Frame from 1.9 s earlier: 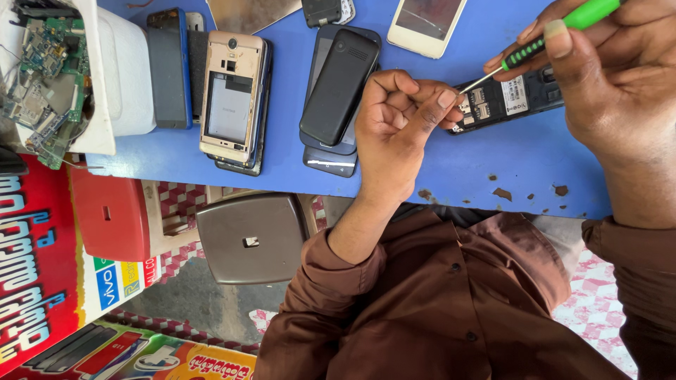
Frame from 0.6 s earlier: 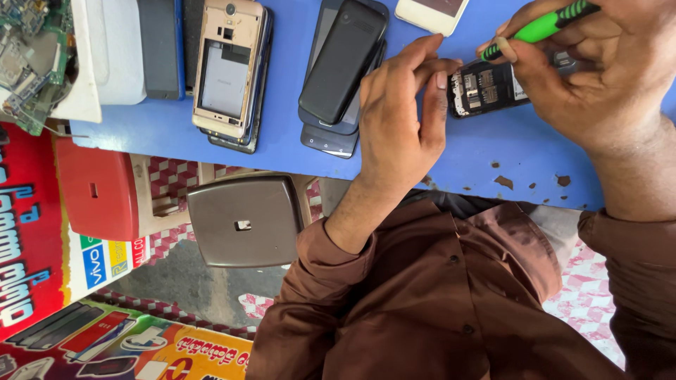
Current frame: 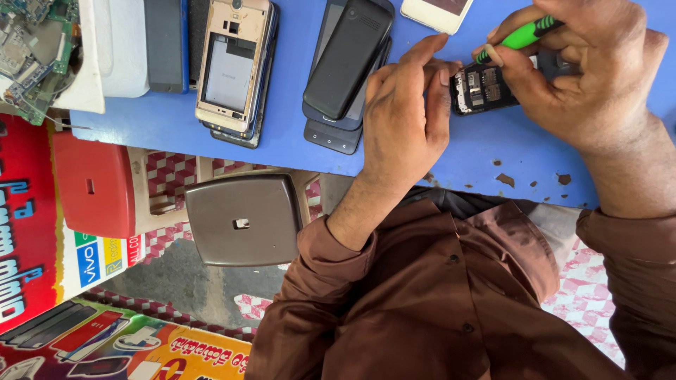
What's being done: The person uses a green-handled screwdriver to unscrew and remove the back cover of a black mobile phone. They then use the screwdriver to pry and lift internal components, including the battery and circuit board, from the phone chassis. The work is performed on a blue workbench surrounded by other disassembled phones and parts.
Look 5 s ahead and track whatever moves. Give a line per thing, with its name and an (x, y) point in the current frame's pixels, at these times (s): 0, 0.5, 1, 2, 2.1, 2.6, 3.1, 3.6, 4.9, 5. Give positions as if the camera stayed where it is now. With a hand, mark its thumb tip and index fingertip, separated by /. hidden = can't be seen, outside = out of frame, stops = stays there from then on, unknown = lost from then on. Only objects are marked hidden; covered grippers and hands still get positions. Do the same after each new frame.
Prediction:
green-handled screwdriver: (515, 39) (507, 45) (497, 49) (500, 45) (499, 48) (476, 41) (464, 52) (475, 43) (468, 46) (469, 42)
black phone with exposed SIM slots and white label: (511, 84) (513, 83) (513, 82) (504, 76) (504, 76) (509, 59) (513, 54) (513, 58) stops
left hand: (442, 74)/(439, 41) (442, 73)/(444, 39) (441, 72)/(441, 43) (439, 96)/(435, 63) (450, 111)/(445, 84) (473, 118)/(469, 79) (476, 120)/(459, 107) (479, 125)/(470, 85) (474, 121)/(466, 92) (474, 120)/(465, 91)
right hand: (502, 43)/outside (497, 51)/(533, 14) (490, 60)/(517, 11) (473, 66)/(493, 28) (473, 65)/(490, 29) (467, 54)/(455, 40) (464, 68)/(442, 51) (446, 79)/(450, 42) (455, 57)/(442, 46) (462, 52)/(443, 47)

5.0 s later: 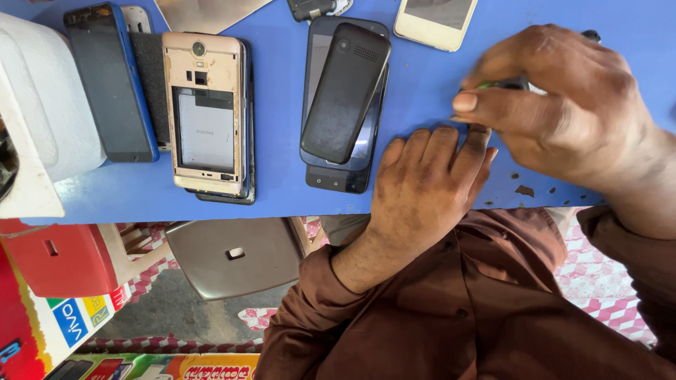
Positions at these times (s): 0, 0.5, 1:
green-handled screwdriver: (490, 85) (513, 69) (516, 84)
black phone with exposed SIM slots and white label: (533, 87) (514, 94) (522, 90)
right hand: (478, 89)/(465, 100) (473, 95)/(484, 80) (474, 99)/(481, 90)

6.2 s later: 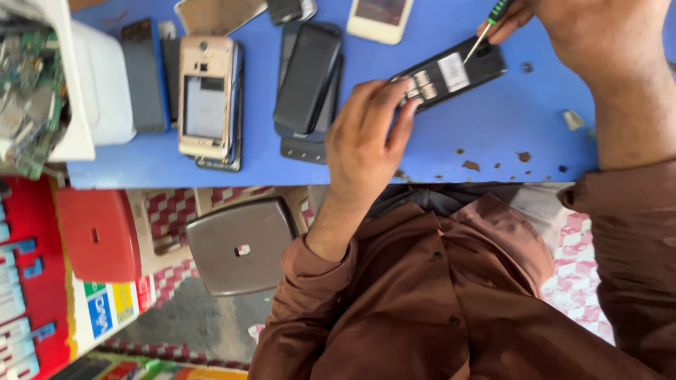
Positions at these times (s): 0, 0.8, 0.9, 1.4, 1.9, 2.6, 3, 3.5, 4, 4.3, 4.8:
green-handled screwdriver: (501, 6) (446, 44) (445, 46) (446, 50) (449, 47) (451, 46) (455, 45) (453, 48) (454, 48) (455, 46) (471, 41)
left hand: (414, 101)/(403, 82) (407, 106)/(395, 94) (409, 107)/(396, 96) (409, 109)/(398, 99) stops
right hand: outside (468, 28)/(456, 46) (466, 30)/(454, 47) (463, 38)/(453, 56) (462, 35)/(453, 55) (466, 34)/(454, 55) (463, 38)/(455, 55) (461, 46)/(455, 57) (459, 47)/(457, 55) (458, 48)/(457, 55) (454, 55)/(456, 57)

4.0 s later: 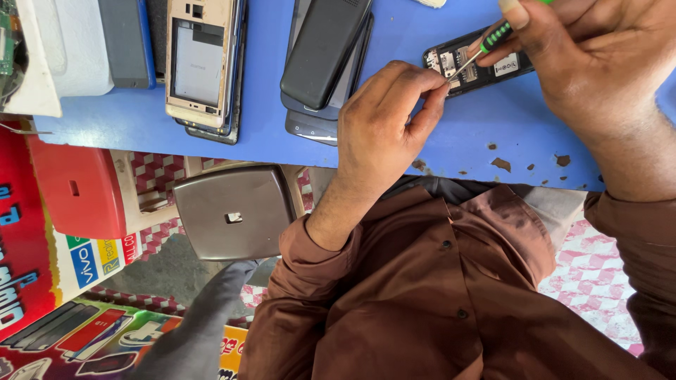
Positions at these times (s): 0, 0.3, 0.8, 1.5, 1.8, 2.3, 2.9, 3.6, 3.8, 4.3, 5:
green-handled screwdriver: (511, 23) (513, 20) (535, 16) (527, 29) (516, 37) (531, 26) (537, 38) (554, 24) (568, 25) (583, 29) (579, 36)
black phone with exposed SIM slots and white label: (494, 61) (494, 61) (494, 58) (493, 55) (487, 59) (490, 55) (490, 50) (493, 49) (496, 47) (504, 42) (504, 42)
left hand: (446, 86)/(435, 85) (446, 86)/(436, 83) (445, 85)/(434, 85) (455, 109)/(438, 79) (446, 107)/(433, 87) (444, 92)/(435, 87) (441, 91)/(433, 83) (440, 87)/(435, 84) (448, 95)/(441, 94) (443, 98)/(441, 98) (440, 109)/(440, 107)
right hand: (518, 22)/(513, 32) (517, 23)/(512, 32) (511, 32)/(512, 34) (503, 57)/(505, 47) (497, 66)/(501, 51) (511, 53)/(508, 50) (503, 51)/(510, 54) (522, 42)/(525, 47) (529, 44)/(527, 55) (549, 45)/(540, 55) (553, 49)/(542, 51)

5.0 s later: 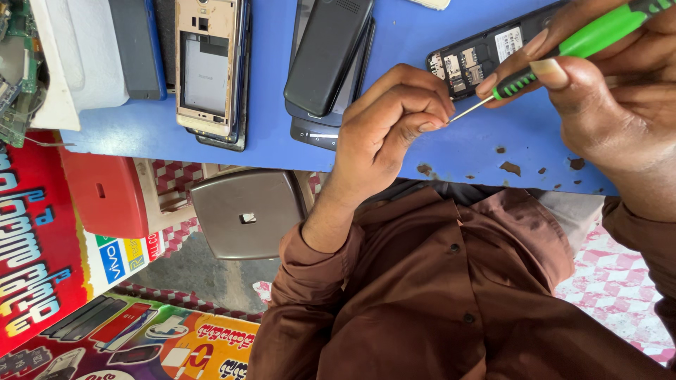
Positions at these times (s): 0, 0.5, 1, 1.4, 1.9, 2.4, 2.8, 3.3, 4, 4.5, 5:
green-handled screwdriver: (581, 43) (580, 43) (576, 45) (579, 44) (572, 47) (556, 55) (537, 52) (514, 52) (502, 63) (492, 70) (484, 73)
black phone with exposed SIM slots and white label: (502, 53) (502, 53) (502, 53) (502, 53) (502, 53) (496, 51) (490, 62) (487, 63) (483, 68) stops
left hand: (439, 117)/(440, 115) (437, 117)/(441, 113) (437, 117)/(438, 114) (438, 113)/(439, 113) (438, 110)/(436, 109) (438, 100)/(437, 100) (426, 102)/(439, 92) (416, 117)/(433, 99) (418, 114)/(429, 101) (414, 115)/(424, 105) (413, 110)/(422, 106)
right hand: (553, 58)/(543, 58) (556, 62)/(545, 57) (550, 61)/(539, 54) (550, 58)/(537, 53) (538, 48)/(523, 52) (516, 62)/(523, 54) (495, 66)/(512, 62) (494, 79)/(500, 72) (479, 84)/(496, 74) (471, 83)/(476, 71) (469, 84)/(501, 40)

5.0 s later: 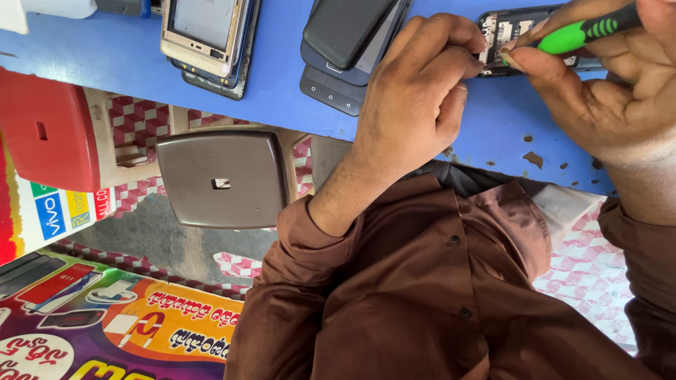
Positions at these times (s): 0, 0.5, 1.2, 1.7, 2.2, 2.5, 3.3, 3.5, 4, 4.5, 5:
green-handled screwdriver: (557, 41) (556, 40) (535, 59) (554, 70) (555, 80) (562, 69) (555, 75) (550, 76) (529, 73) (534, 59) hidden
black phone with exposed SIM slots and white label: (551, 38) (553, 44) (559, 33) (556, 22) (555, 16) (556, 16) (557, 18) (557, 19) (559, 13) (570, 3) outside
left hand: (456, 78)/(471, 73) (449, 77)/(479, 6) (462, 80)/(482, 1) (471, 71)/(481, 6) (473, 75)/(485, 20) (473, 73)/(484, 27) (476, 71)/(487, 31) (476, 71)/(487, 31) (472, 75)/(484, 32) (473, 61)/(501, 2) (547, 84)/(574, 35)
right hand: (525, 56)/outside (530, 54)/outside (511, 65)/(545, 31) (564, 72)/(541, 58) (622, 55)/(544, 87) (577, 67)/(544, 53) (567, 82)/(550, 66) (558, 74)/(527, 34) (494, 108)/(562, 54) (511, 92)/(571, 35) (631, 112)/outside

